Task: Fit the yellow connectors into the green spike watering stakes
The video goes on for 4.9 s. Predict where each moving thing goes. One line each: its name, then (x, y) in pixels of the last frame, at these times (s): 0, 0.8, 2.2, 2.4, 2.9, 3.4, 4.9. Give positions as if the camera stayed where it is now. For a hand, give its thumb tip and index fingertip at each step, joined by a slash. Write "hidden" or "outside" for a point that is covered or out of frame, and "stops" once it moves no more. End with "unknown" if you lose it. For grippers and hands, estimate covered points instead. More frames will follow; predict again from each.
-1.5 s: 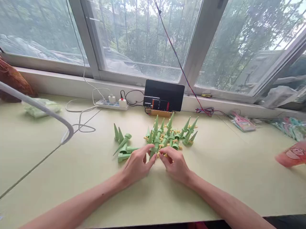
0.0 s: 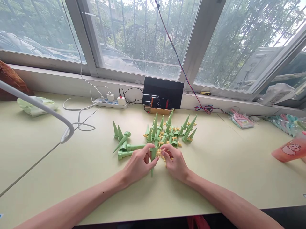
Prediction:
green spike watering stake: (153, 155) (154, 156) (152, 149) (142, 135) (146, 118) (148, 129) (149, 130)
yellow connector: (159, 152) (159, 154) (158, 152) (150, 139) (150, 124) (152, 130) hidden
left hand: (156, 157)/(155, 150) (157, 158)/(157, 151) (152, 151)/(155, 148) (144, 138)/(147, 137) (149, 122)/(147, 124) (151, 128)/(145, 131) (141, 117)/(142, 120)
right hand: (162, 151)/(161, 152) (160, 150)/(161, 151) (162, 149)/(162, 155) (161, 152)/(166, 162) (156, 160)/(167, 167) stops

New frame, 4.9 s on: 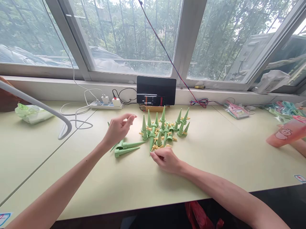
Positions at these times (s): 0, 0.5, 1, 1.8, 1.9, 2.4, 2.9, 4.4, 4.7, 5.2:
green spike watering stake: (115, 146) (115, 146) (121, 135) (121, 134) (120, 134) (118, 143) (139, 156) (138, 155) (136, 155) (132, 151)
left hand: (133, 116)/(136, 119) (128, 131)/(129, 131) (128, 134)/(128, 130) (127, 134)/(130, 130) (128, 132)/(130, 129) (139, 141)/(140, 139) (150, 151)/(151, 147) (149, 148)/(146, 148) (146, 144)/(145, 146) (144, 139)/(147, 142)
right hand: (152, 154)/(164, 159) (153, 154)/(155, 159) (153, 153)/(162, 160) (154, 153)/(160, 161) (154, 153)/(160, 161) (156, 149)/(152, 145) (155, 151)/(152, 142) (161, 143)/(159, 145) (162, 142)/(165, 153) (162, 142)/(164, 153)

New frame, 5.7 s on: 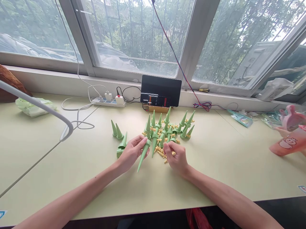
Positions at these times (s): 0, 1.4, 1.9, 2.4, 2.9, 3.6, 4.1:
green spike watering stake: (144, 154) (145, 152) (146, 154) (149, 159) stops
yellow connector: hidden (160, 153) (156, 150) (156, 150) stops
left hand: (149, 138)/(145, 146) (147, 139)/(147, 145) (149, 139)/(149, 147) (153, 143)/(152, 151) (152, 144)/(152, 150) (153, 146)/(152, 153) (153, 147)/(152, 154)
right hand: (165, 144)/(167, 155) (161, 155)/(163, 156) (157, 153)/(157, 155) (157, 152)/(156, 153) (156, 153)/(154, 154) stops

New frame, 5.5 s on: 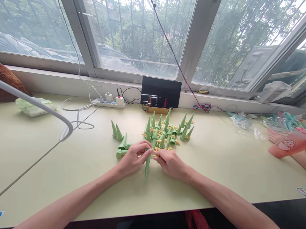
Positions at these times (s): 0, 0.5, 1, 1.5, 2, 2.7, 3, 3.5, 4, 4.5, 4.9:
green spike watering stake: (148, 162) (150, 161) (154, 158) (155, 158) (157, 156) (156, 157) stops
yellow connector: (154, 155) (155, 152) (158, 151) (157, 149) (159, 149) (157, 147) (157, 148) (157, 150) stops
left hand: (153, 150)/(151, 156) (152, 151)/(152, 154) (154, 153)/(154, 156) (154, 149)/(151, 161) (153, 153)/(148, 158) (154, 150)/(149, 160) (154, 154)/(145, 160) (154, 160)/(144, 166) (154, 160)/(153, 147) (153, 159)/(157, 146) (154, 160)/(157, 147)
right hand: (155, 157)/(156, 162) (156, 155)/(158, 161) (158, 153)/(158, 157) (159, 151)/(158, 156) (159, 151)/(164, 158) (158, 151)/(164, 159) (152, 162)/(160, 160) (155, 161)/(153, 157) stops

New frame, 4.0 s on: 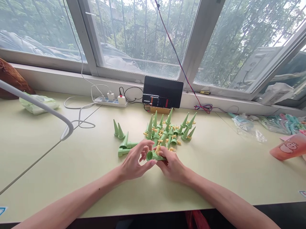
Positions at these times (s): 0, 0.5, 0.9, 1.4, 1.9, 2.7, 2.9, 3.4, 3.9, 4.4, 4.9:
right hand: (156, 161)/(155, 156) (156, 160)/(156, 156) (157, 161)/(156, 156) (158, 161)/(157, 159) (158, 161)/(158, 160) (157, 161)/(158, 160) (157, 161)/(156, 158) (157, 160)/(157, 160) (156, 160)/(152, 151) (156, 160)/(151, 151) (156, 160)/(152, 149)

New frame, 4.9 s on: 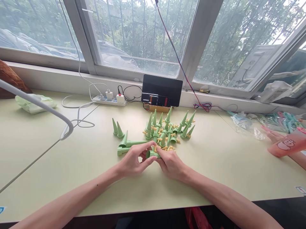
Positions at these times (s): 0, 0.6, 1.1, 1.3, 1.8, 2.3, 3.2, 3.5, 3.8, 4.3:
green spike watering stake: (153, 154) (156, 153) (155, 153) (156, 153) (153, 146) (159, 151) (158, 152) (158, 153) (158, 152) (159, 149)
left hand: (154, 156)/(157, 145) (148, 144)/(154, 144) (153, 147)/(154, 154) (153, 147)/(154, 153) (147, 141)/(149, 147) (152, 152)/(157, 154) (152, 150)/(151, 151) stops
right hand: (156, 158)/(151, 147) (157, 154)/(157, 158) (154, 157)/(159, 162) (155, 154)/(159, 160) (162, 147)/(158, 145) (160, 147)/(160, 159) (159, 149)/(159, 158) stops

